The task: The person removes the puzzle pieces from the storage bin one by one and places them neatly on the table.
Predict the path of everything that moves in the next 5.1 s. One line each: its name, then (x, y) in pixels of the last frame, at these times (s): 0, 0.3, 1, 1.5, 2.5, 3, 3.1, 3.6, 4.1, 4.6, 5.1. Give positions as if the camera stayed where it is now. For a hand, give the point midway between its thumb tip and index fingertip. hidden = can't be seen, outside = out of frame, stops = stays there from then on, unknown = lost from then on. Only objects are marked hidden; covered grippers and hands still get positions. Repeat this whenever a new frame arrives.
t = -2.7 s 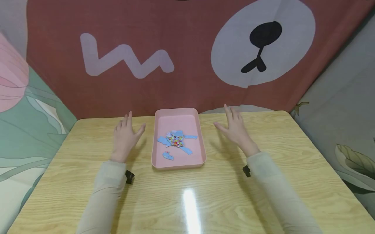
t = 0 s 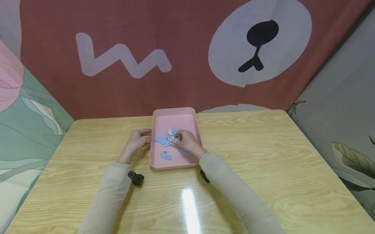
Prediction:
colorful patterned puzzle piece: (172, 139) (172, 140) (182, 129) (204, 117) (219, 125) (215, 126) stops
right hand: (175, 141) (176, 142) (187, 128) (209, 117) (225, 125) (221, 126) (220, 126) (219, 127) (219, 127) (219, 128) (218, 123)

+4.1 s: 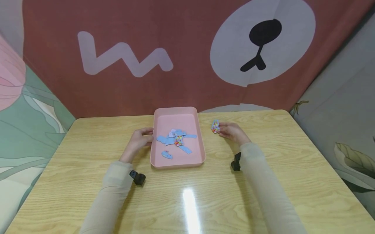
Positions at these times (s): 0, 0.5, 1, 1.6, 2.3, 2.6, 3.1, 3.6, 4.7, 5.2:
blue puzzle piece with pale pink end: (178, 133) (178, 133) (178, 133) (178, 133) (178, 133) (178, 133) (178, 133) (177, 133) (180, 124) (200, 117)
right hand: (221, 126) (221, 127) (219, 123) (197, 118) (180, 117) (178, 120) (181, 128) (180, 132) (185, 124) (204, 117)

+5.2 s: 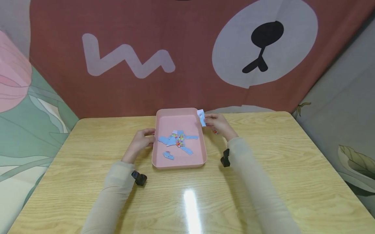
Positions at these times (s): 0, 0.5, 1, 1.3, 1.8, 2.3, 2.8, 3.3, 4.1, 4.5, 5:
blue puzzle piece with pale pink end: (202, 118) (219, 119) (228, 123) (230, 126) (231, 127) stops
right hand: (205, 118) (223, 120) (233, 124) (232, 126) (235, 128) (234, 128) (234, 128) (228, 124) (193, 130) (188, 140) (186, 146)

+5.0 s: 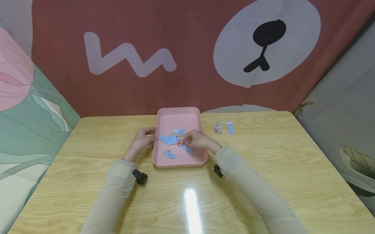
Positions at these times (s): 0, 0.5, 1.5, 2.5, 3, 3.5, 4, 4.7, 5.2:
plain blue puzzle piece: (187, 150) (187, 149) (183, 142) (204, 119) (217, 121) (227, 121) (235, 122) (239, 126) (240, 127)
right hand: (187, 146) (189, 149) (188, 145) (208, 120) (221, 121) (232, 121) (240, 123) (243, 126) (244, 127)

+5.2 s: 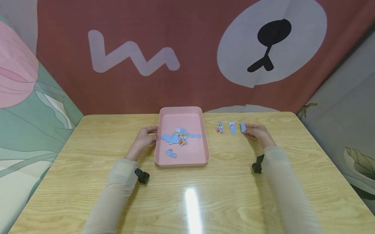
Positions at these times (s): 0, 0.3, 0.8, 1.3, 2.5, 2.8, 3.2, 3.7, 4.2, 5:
right hand: (247, 128) (247, 128) (247, 128) (247, 129) (222, 120) (208, 122) (195, 125) (187, 131) (188, 134) (186, 137)

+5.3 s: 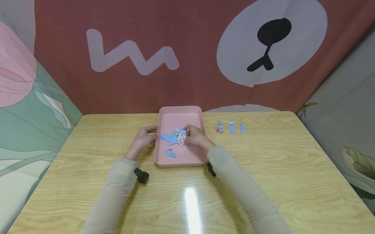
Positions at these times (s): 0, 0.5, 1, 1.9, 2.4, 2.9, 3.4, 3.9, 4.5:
colorful patterned puzzle piece: (182, 137) (181, 136) (180, 136) (193, 125) (211, 122) (225, 123) (236, 125) (245, 126) (253, 126)
right hand: (185, 137) (184, 135) (184, 137) (196, 124) (215, 122) (230, 121) (242, 123) (252, 125) (259, 126)

